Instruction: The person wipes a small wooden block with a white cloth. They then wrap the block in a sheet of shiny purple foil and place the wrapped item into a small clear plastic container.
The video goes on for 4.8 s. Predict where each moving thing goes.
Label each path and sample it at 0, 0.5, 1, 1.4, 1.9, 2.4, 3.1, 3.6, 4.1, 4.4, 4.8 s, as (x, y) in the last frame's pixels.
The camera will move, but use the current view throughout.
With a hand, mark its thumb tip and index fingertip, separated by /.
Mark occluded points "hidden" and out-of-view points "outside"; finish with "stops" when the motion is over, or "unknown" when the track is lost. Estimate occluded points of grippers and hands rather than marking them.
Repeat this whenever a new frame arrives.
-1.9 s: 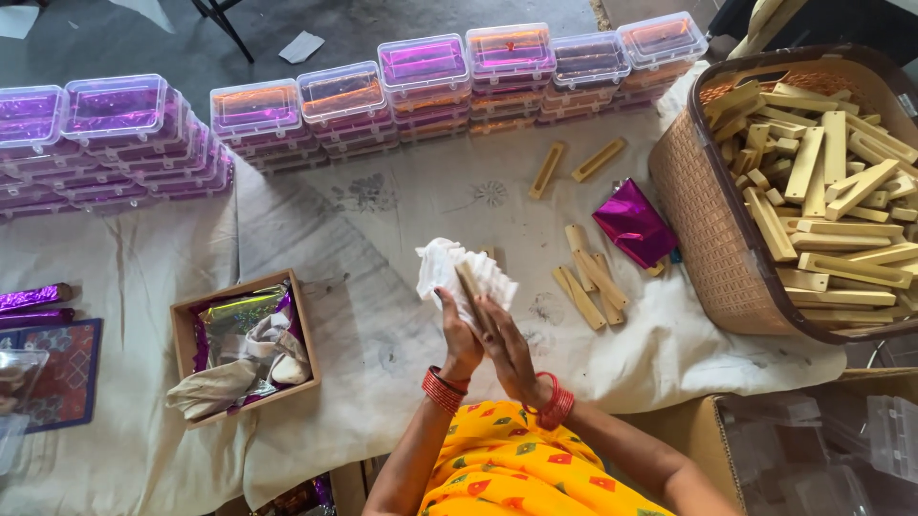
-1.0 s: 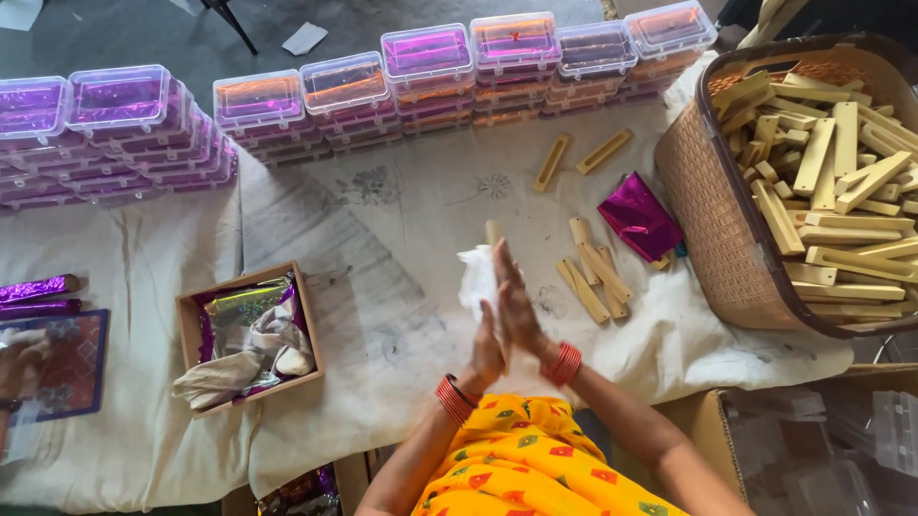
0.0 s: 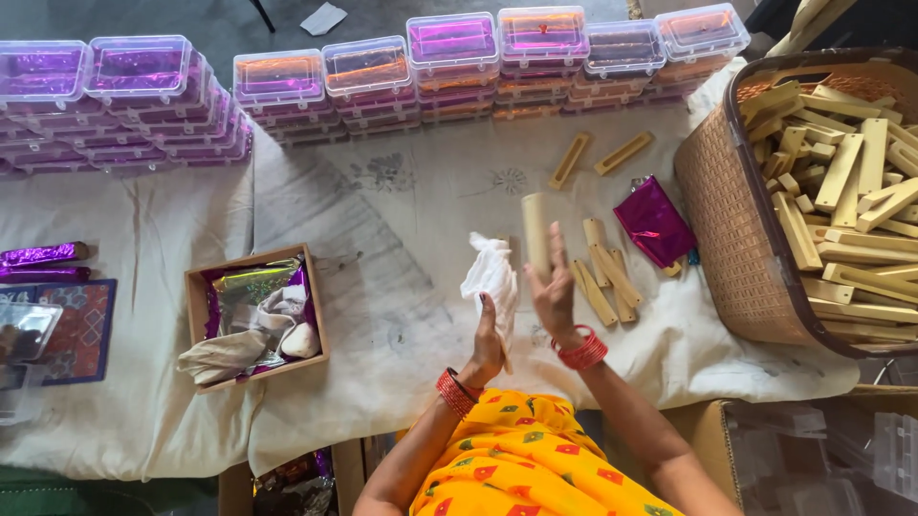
white cloth: (489, 281) (489, 268) (459, 270) (455, 275) (487, 283) (523, 341) (452, 292) (424, 330) (431, 335) (425, 328) (408, 341)
slotted wooden block: (536, 236) (508, 236) (487, 276) (482, 291) (506, 267) (521, 256) (477, 286) (503, 258) stops
left hand: (481, 294)/(502, 273) (488, 306)/(502, 281) (459, 285)/(492, 277) (458, 291)/(482, 280) (491, 302)/(516, 293) (496, 321)/(527, 316) (441, 300)/(464, 286) (420, 340)/(408, 334) (371, 318)/(369, 314) (435, 346)/(435, 318) (411, 360)/(413, 357)
right hand: (530, 266)/(559, 224) (515, 271)/(514, 238) (493, 314)/(494, 278) (487, 333)/(482, 297) (505, 308)/(518, 275) (523, 264)/(529, 238) (483, 321)/(482, 286) (493, 285)/(499, 259) (553, 314)/(546, 293) (627, 263)/(625, 244) (628, 263)/(625, 252)

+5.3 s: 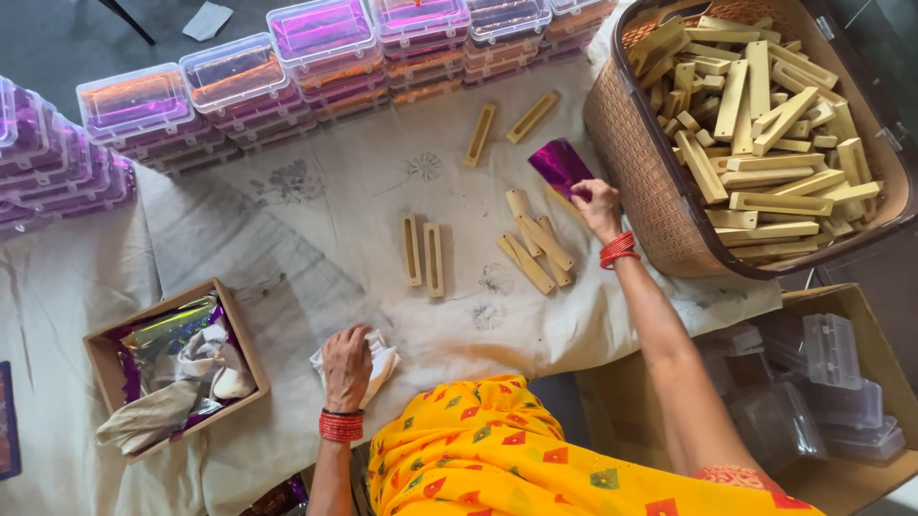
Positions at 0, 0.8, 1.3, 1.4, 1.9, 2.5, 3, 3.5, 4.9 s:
slotted wooden block: (433, 259) (433, 259) (441, 242) (456, 241) (510, 251) (510, 251) (510, 251) (510, 251) (484, 241)
slotted wooden block: (412, 249) (412, 249) (422, 240) (439, 240) (495, 243) (495, 243) (450, 228) (406, 258) (402, 250)
shiny purple foil sheet: (564, 172) (430, 310) (404, 322) (407, 318) (428, 273) (426, 291) (426, 292) (423, 289) (414, 287)
left hand: (363, 343)/(366, 328) (400, 299)/(397, 287) (379, 319)/(366, 320) (382, 314)/(368, 307) (421, 289)/(386, 271) (434, 313)/(430, 279) (435, 313)/(429, 280) (434, 310)/(429, 287) (463, 342)/(460, 318)
right hand: (575, 195)/(575, 183) (449, 255)/(445, 247) (429, 292)/(415, 268) (442, 281)/(435, 267) (453, 322)/(438, 296) (470, 291)/(460, 278) (468, 251)/(471, 241) (438, 263)/(431, 258) (490, 264)/(498, 248)

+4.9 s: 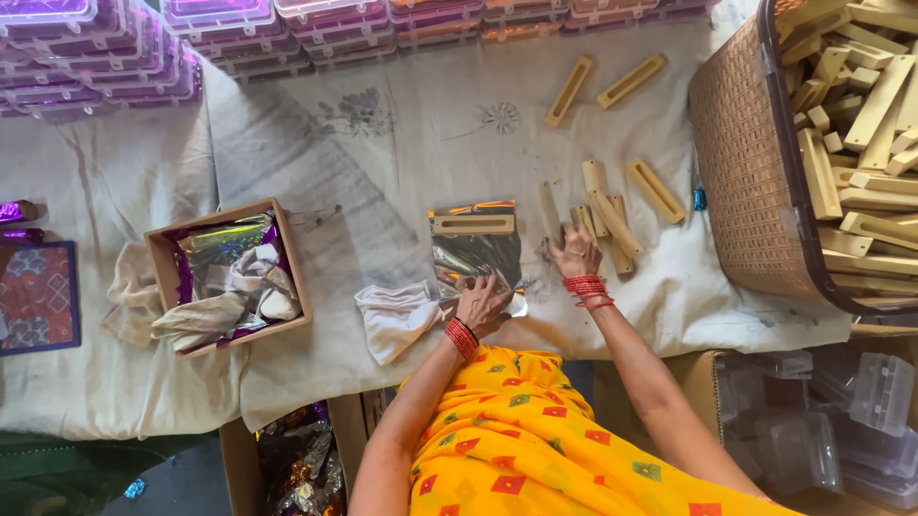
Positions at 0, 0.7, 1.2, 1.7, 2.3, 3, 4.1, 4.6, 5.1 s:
slotted wooden block: (551, 216) (466, 218) (477, 222) (477, 227) (480, 224) (483, 228) hidden (501, 226) hidden
left hand: (507, 317)/(509, 292) (499, 282)/(497, 270) (447, 221)/(455, 198) (447, 236)/(453, 211) (465, 234)/(461, 210) (460, 226)/(463, 219) (470, 226)/(469, 228) (469, 227)/(467, 219) (477, 234)/(468, 216)
right hand: (551, 242)/(563, 227) (494, 221)/(486, 199) (503, 226)/(491, 202) (500, 229)/(494, 206) (505, 220)/(495, 204) (499, 229)/(493, 208) (498, 247)/(485, 222) (520, 295)/(500, 288) (498, 232)/(489, 216)

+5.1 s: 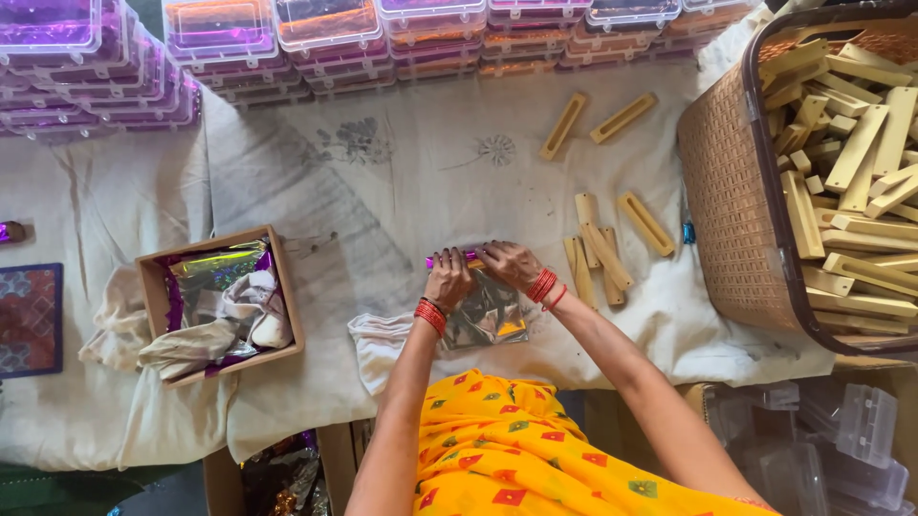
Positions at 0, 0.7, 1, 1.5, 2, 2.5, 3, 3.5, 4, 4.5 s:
left hand: (466, 266)/(457, 249) (468, 270)/(461, 256) (472, 278)/(466, 258) (466, 263)/(465, 262) (469, 271)/(466, 269) (471, 258)/(472, 253) (461, 290)/(465, 268) (468, 284)/(468, 269) (475, 294)/(468, 266) (464, 294)/(469, 280)
right hand: (487, 266)/(477, 250) (487, 269)/(484, 255) (487, 270)/(484, 255) (509, 370)/(492, 348) (490, 269)/(484, 256) (488, 276)/(489, 267) (490, 279)/(488, 270) (491, 275)/(489, 269) (493, 285)/(488, 272) (499, 283)/(489, 269)

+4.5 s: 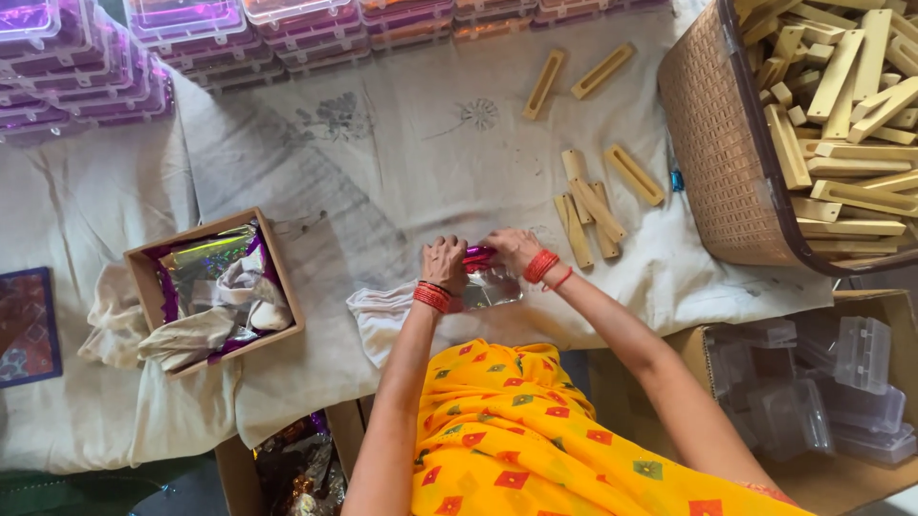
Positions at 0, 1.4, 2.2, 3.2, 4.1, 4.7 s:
shiny purple foil sheet: (480, 271) (475, 274) (477, 284) (471, 296) (546, 287) (507, 263)
left hand: (459, 268)/(463, 253) (464, 267)/(462, 254) (462, 284)/(469, 278) (462, 312)/(457, 290) (536, 300)/(537, 275) (493, 278)/(491, 270)
right hand: (493, 253)/(482, 240) (487, 255)/(486, 252) (490, 291)/(487, 281) (494, 299)/(490, 285) (576, 292)/(580, 278) (774, 351)/(807, 370)

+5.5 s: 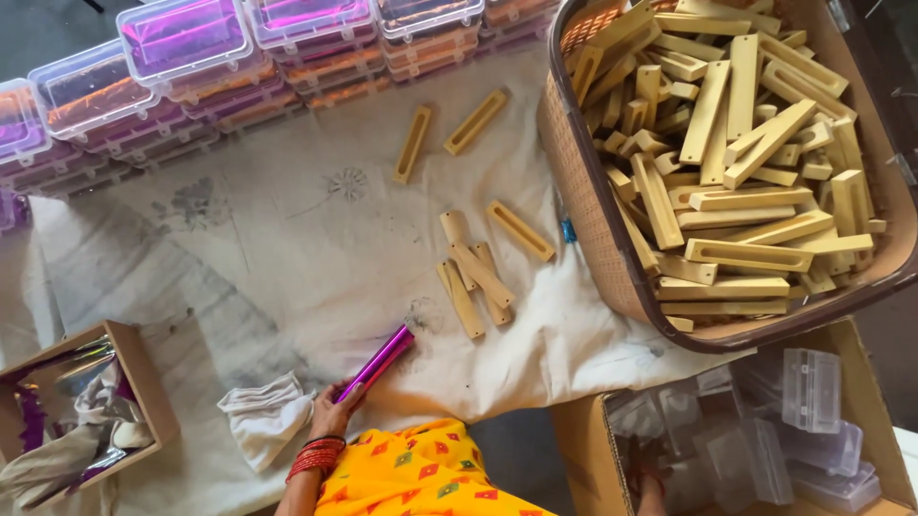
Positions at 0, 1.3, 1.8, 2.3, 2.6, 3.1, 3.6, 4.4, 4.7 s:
shiny purple foil sheet: (376, 364) (363, 376) (361, 369) (291, 384) (263, 402) (256, 392) (287, 369) (323, 344) (324, 338)
small clear plastic container: hidden hidden (753, 480) (392, 333) (381, 337) (356, 339) (341, 344) (332, 345) (334, 344)
left hand: (360, 385)/(356, 378) (345, 398)/(342, 389) (343, 392)/(342, 383) (278, 407)/(279, 399) (250, 426)/(251, 420) (241, 422)/(243, 414) (266, 400)/(266, 388) (320, 336)/(326, 334) (320, 327)/(325, 329)
right hand: (652, 458)/(668, 462) (694, 421)/(723, 433) (734, 500)/outside (414, 333)/(419, 316) (404, 326)/(407, 302) (376, 386)/(369, 386) (377, 370)/(376, 369) (340, 355)/(328, 333) (343, 358)/(329, 333)

